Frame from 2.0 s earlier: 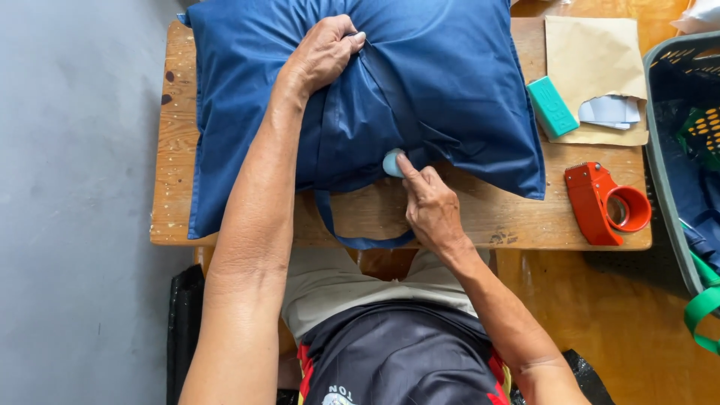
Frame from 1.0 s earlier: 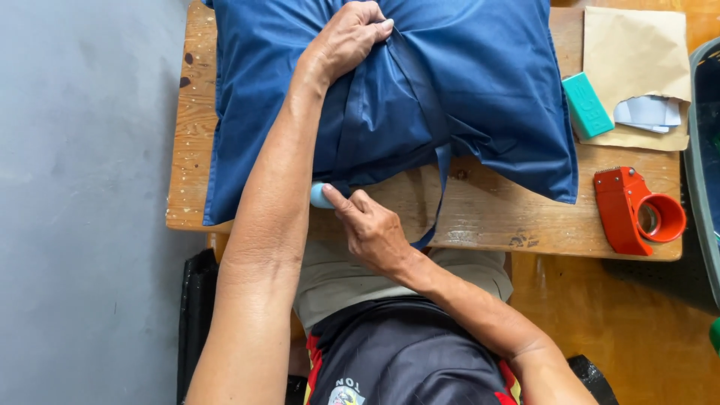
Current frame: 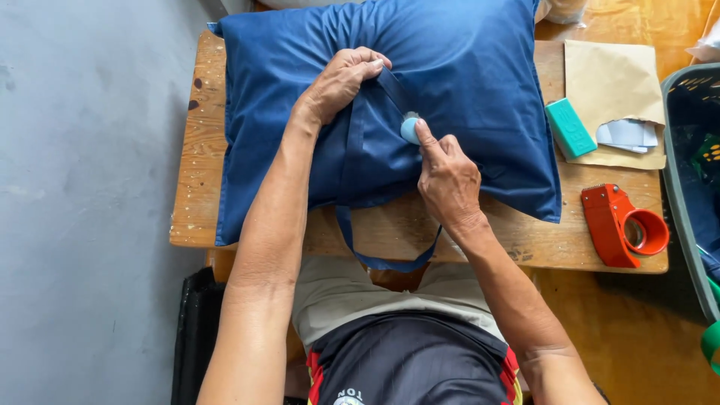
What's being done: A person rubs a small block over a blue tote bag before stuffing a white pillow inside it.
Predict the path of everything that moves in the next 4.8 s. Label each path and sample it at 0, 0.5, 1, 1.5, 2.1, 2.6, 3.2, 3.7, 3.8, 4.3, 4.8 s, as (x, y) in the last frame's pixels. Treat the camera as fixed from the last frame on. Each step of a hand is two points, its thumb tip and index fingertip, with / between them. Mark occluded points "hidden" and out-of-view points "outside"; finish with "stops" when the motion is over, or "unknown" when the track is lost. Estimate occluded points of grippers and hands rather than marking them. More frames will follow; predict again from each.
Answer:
blue tote bag with pillow inside: (385, 104) (384, 106) (384, 103) (375, 100) (371, 97) (378, 97) (377, 99) (377, 100) (377, 102) (397, 105) (404, 100)
small light blue brush: (413, 130) (394, 90) (393, 90) (374, 75) (380, 93) (334, 73) (346, 79) (433, 133) (446, 129) (465, 116) (496, 71)
left hand: (383, 65)/(392, 70) (374, 70)/(375, 67) (344, 77)/(343, 64) (339, 70)/(331, 60) (333, 71)/(326, 61) (325, 82)/(326, 64) (329, 71)/(325, 62) (330, 73)/(334, 66) (339, 68)/(339, 69) (420, 86)/(413, 88) (459, 53)/(469, 50)
right hand: (429, 145)/(420, 119) (407, 106)/(400, 77) (407, 105)/(401, 77) (389, 89)/(379, 63) (408, 103)/(382, 83) (359, 81)/(335, 58) (376, 89)/(348, 68) (463, 150)/(440, 127) (466, 144)/(455, 116) (480, 133)/(474, 105) (501, 100)/(513, 62)

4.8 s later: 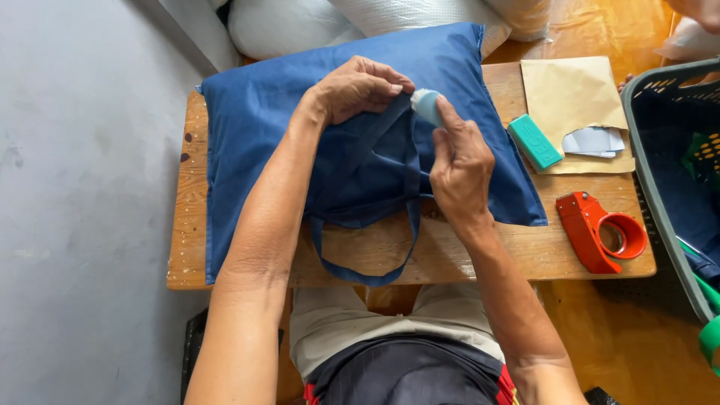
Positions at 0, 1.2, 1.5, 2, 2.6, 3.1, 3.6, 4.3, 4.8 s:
blue tote bag with pillow inside: (360, 137) (351, 137) (349, 138) (345, 134) (344, 136) (349, 137) (345, 138) (341, 141) (349, 137)
small light blue brush: (429, 107) (362, 152) (348, 173) (322, 208) (391, 110) (396, 151) (401, 191) (513, 183) (443, 242)
left hand: (401, 92)/(412, 87) (353, 39)/(404, 88) (355, 46)/(406, 91) (344, 40)/(404, 88) (339, 44)/(404, 90) (337, 47)/(404, 91) (341, 48)/(405, 92) (396, 273)/(372, 249) (297, 160)/(281, 177)
right hand: (440, 130)/(440, 98) (374, 169)/(366, 144) (363, 187)/(353, 164) (353, 217)/(322, 201) (407, 118)/(398, 99) (343, 229)/(314, 209) (417, 204)/(407, 184) (489, 180)/(495, 192) (417, 254)/(428, 259)

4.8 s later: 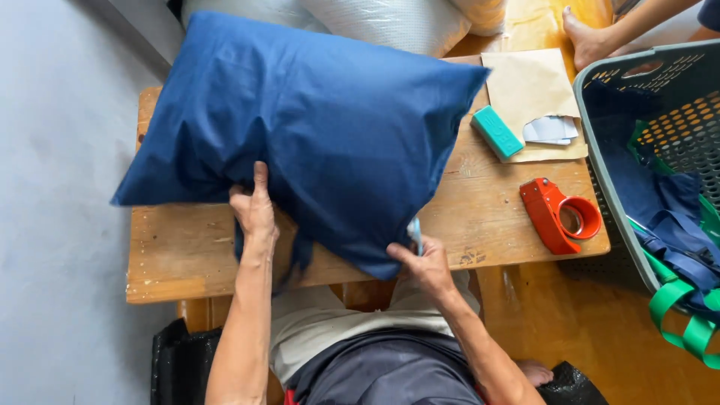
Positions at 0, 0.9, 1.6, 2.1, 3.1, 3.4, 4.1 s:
blue tote bag with pillow inside: (315, 133) (307, 113) (319, 131) (320, 142) (322, 141) (326, 137) (313, 142)
small light blue brush: (415, 234) (371, 203) (277, 289) (300, 268) (367, 222) (323, 255) (372, 224)
left hand: (261, 159)/(247, 177) (228, 121)/(204, 134) (271, 286)/(275, 288) (276, 280)/(283, 285) (280, 273)/(300, 264) (313, 249)/(325, 245) (299, 252)/(323, 246)
right hand: (390, 248)/(401, 253) (353, 217)/(376, 198) (299, 294)/(278, 284) (315, 275)/(303, 261) (374, 230)/(370, 212) (334, 266)/(325, 250) (381, 233)/(377, 215)

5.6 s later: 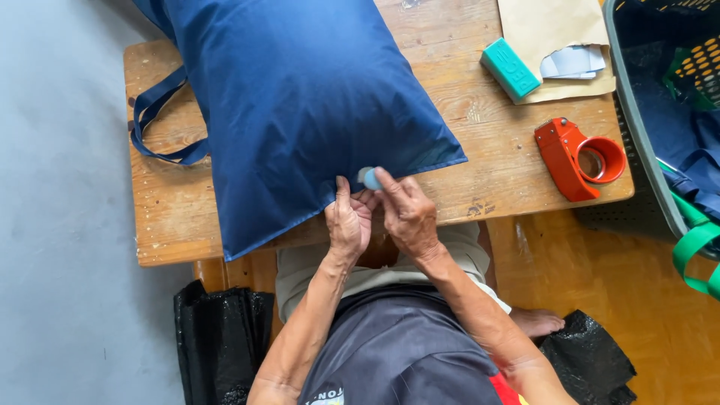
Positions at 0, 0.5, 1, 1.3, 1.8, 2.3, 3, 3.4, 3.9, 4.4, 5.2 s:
blue tote bag with pillow inside: (298, 77) (301, 76) (303, 72) (295, 71) (291, 71) (287, 68) (315, 94) (334, 55) (349, 58) (346, 78) (344, 78)
small light blue brush: (372, 179) (404, 168) (449, 160) (435, 169) (475, 162) (456, 162) (482, 154) (384, 197) (402, 186) (323, 243) (322, 240)
left hand: (344, 179)/(358, 169) (381, 166)/(405, 160) (382, 169)/(406, 172) (420, 152)/(447, 161) (416, 158)/(444, 159) (416, 166)/(429, 158) (213, 186)/(190, 187) (260, 64)/(219, 64) (292, 187)/(295, 188) (317, 234)/(322, 240) (313, 236)/(318, 239)
right hand: (379, 190)/(376, 170) (410, 181)/(411, 160) (452, 173)/(456, 154) (438, 183)/(442, 162) (477, 180)/(485, 158) (457, 174)/(461, 156) (452, 179)/(504, 125) (353, 199)/(412, 147) (395, 201)/(421, 149) (339, 252)/(325, 235) (330, 251)/(321, 233)

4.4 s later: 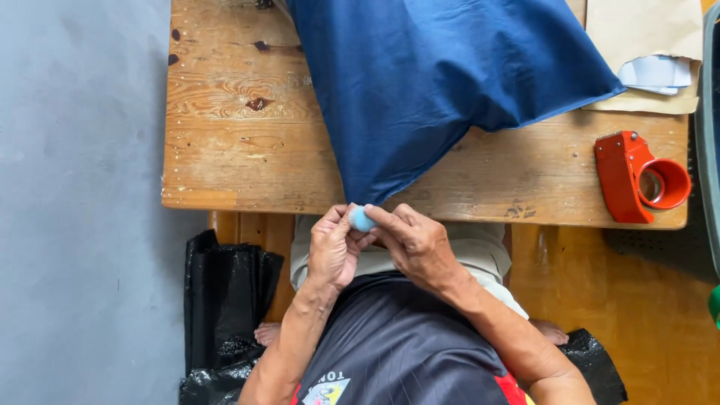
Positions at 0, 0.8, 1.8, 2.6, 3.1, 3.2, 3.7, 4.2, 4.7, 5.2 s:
blue tote bag with pillow inside: (422, 45) (417, 45) (421, 44) (421, 48) (408, 48) (409, 48) (409, 47) (403, 41) (401, 38) (403, 47)
small light blue brush: (362, 218) (360, 215) (394, 186) (425, 169) (402, 187) (372, 193) (373, 191) (399, 177) (409, 174) (448, 171)
left hand: (352, 208)/(357, 215) (346, 209)/(350, 213) (367, 191)/(370, 180) (337, 197)/(353, 193) (352, 179)/(369, 187) (351, 186)/(371, 193) (353, 185)/(376, 194) (381, 168)/(402, 170) (383, 175)/(402, 171) (387, 178)/(408, 173)
right hand: (376, 230)/(366, 211) (366, 228)/(361, 208) (400, 196)/(400, 174) (427, 178)/(430, 163) (412, 201)/(411, 178) (387, 208)/(376, 192) (389, 202)/(379, 185) (410, 191)/(405, 172) (421, 187)/(417, 168) (457, 184)/(456, 165)

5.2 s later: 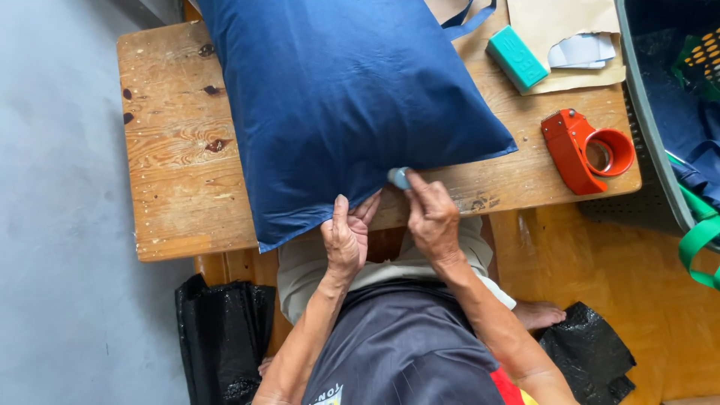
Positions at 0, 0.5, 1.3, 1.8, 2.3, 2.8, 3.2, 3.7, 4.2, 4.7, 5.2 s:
blue tote bag with pillow inside: (332, 73) (335, 68) (329, 70) (327, 64) (326, 57) (329, 52) (335, 51) (329, 46) (326, 47) (324, 50) (278, 110)
small light blue brush: (401, 179) (381, 187) (511, 166) (466, 159) (531, 160) (513, 146) (526, 152) (496, 153) (521, 154) (413, 197) (264, 256)
left hand: (345, 196)/(364, 187) (370, 192)/(388, 194) (384, 175)/(414, 172) (411, 166)/(434, 164) (423, 158)/(449, 158) (450, 150)/(480, 148) (449, 151)/(464, 176) (447, 156)/(460, 175) (406, 183)/(396, 159) (258, 138)/(239, 117) (423, 196)/(432, 195)
right hand: (412, 189)/(406, 173) (394, 203)/(387, 184) (515, 181)/(526, 159) (469, 172)/(472, 151) (532, 174)/(543, 152) (512, 159)/(522, 139) (527, 164)/(536, 146) (498, 168)/(506, 150) (511, 148)/(506, 157) (409, 102)/(430, 90) (290, 226)/(280, 223)

